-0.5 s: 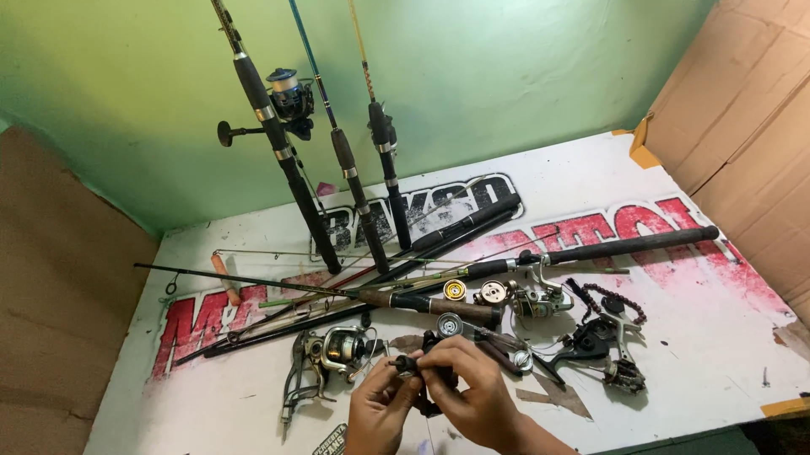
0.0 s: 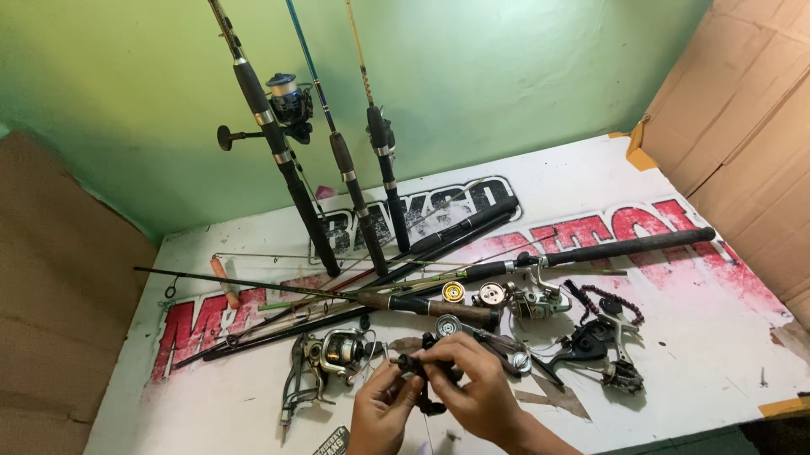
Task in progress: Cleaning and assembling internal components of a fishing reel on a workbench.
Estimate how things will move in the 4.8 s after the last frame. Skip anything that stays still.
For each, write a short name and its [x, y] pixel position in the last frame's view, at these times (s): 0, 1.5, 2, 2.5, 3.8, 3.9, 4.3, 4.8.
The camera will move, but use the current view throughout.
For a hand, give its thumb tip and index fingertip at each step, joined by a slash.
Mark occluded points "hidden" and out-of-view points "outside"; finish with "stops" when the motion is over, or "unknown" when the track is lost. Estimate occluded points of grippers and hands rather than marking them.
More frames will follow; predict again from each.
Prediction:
small dark cylindrical reel part: [409, 364] [389, 349] [401, 361] [396, 352] [407, 353] stops
gray-brown cleaning cloth: [443, 374] [422, 373] [437, 385] [440, 352] [432, 368] [429, 362] [434, 366] [431, 355]
left hand: [421, 383]/[425, 364] [401, 365]/[408, 346] [412, 378]/[420, 363] [407, 368]/[412, 350] [419, 374]/[416, 367] stops
right hand: [428, 371]/[420, 361] [441, 359]/[433, 366] [438, 375]/[443, 376] [447, 355]/[434, 346] [429, 367]/[424, 359] [425, 371]/[418, 363] stops

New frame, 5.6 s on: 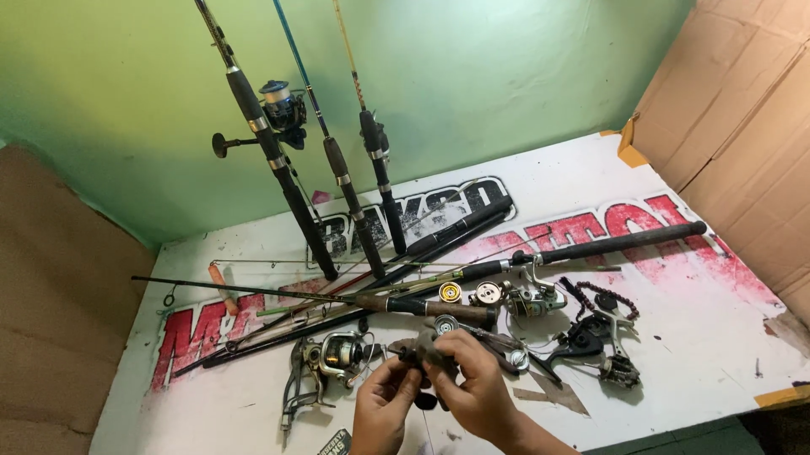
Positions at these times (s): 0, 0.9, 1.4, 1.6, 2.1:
left hand: [416, 375]/[423, 368] [410, 372]/[410, 358] [409, 371]/[409, 368] [403, 369]/[405, 366] [404, 369]/[406, 362]
right hand: [429, 368]/[425, 361] [421, 373]/[422, 371] [422, 374]/[424, 368] [419, 386]/[419, 375] [418, 376]/[418, 374]

